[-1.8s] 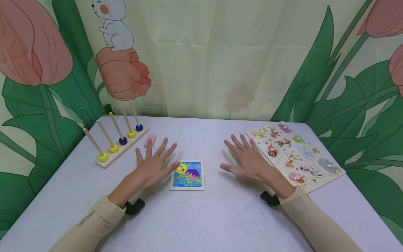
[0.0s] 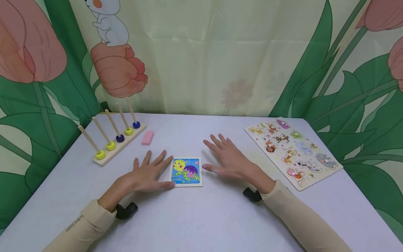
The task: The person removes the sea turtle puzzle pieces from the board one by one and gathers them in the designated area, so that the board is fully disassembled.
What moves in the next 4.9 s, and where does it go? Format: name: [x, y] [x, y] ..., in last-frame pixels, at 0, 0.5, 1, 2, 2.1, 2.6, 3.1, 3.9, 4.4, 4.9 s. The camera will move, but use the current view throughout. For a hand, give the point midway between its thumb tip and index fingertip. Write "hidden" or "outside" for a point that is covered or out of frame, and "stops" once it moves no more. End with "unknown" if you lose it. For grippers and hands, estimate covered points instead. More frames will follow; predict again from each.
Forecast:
square wooden sea turtle puzzle board: [186, 172] [186, 172] [186, 172] [188, 168] [188, 166] [190, 164] stops
right hand: [205, 154] [199, 156] [191, 159] [180, 162] [180, 162] [181, 158] stops

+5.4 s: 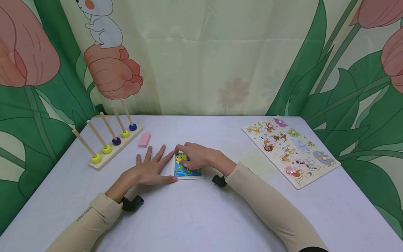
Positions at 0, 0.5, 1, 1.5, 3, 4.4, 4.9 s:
right hand: [179, 160] [178, 160] [178, 160] [178, 160] [180, 158] [181, 158] [186, 157]

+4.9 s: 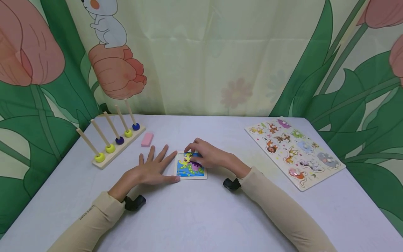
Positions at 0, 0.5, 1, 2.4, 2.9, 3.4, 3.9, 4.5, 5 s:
puzzle piece with yellow turtle face: [188, 157] [198, 157] [207, 157] [215, 158] [215, 157] [215, 157] hidden hidden hidden
right hand: [189, 157] [199, 158] [209, 158] [217, 158] [217, 157] [208, 157] [199, 158] [189, 161] [188, 161]

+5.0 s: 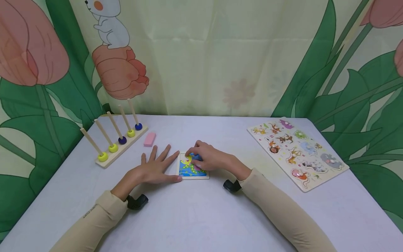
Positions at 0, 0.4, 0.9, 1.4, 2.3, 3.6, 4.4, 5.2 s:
blue puzzle piece with yellow patch: [193, 157] [193, 156] [193, 156] [193, 155] [194, 155] [202, 153] [226, 154] [230, 156]
right hand: [190, 161] [190, 161] [191, 161] [190, 160] [192, 158] [203, 155] [227, 156] [231, 157]

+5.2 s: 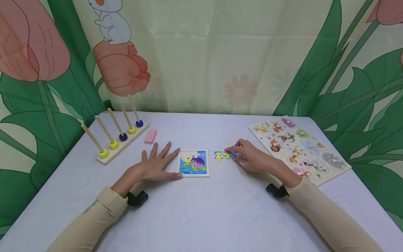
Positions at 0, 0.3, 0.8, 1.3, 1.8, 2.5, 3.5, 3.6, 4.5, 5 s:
right hand: [232, 156] [232, 156] [231, 156] [231, 156] [227, 156] [215, 157] [202, 161] stops

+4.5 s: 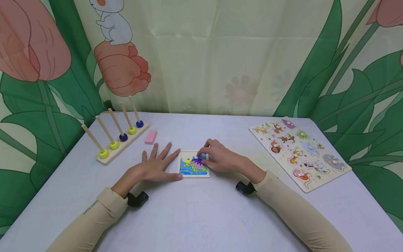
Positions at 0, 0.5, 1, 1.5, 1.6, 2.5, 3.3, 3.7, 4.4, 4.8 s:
blue puzzle piece with pink spot: [202, 156] [202, 156] [203, 156] [203, 156] [203, 154] [203, 154] [205, 152] [214, 153] [236, 156] [240, 156]
right hand: [201, 161] [201, 161] [202, 161] [202, 161] [202, 159] [203, 157] [206, 153] [216, 153] [239, 156] [243, 156]

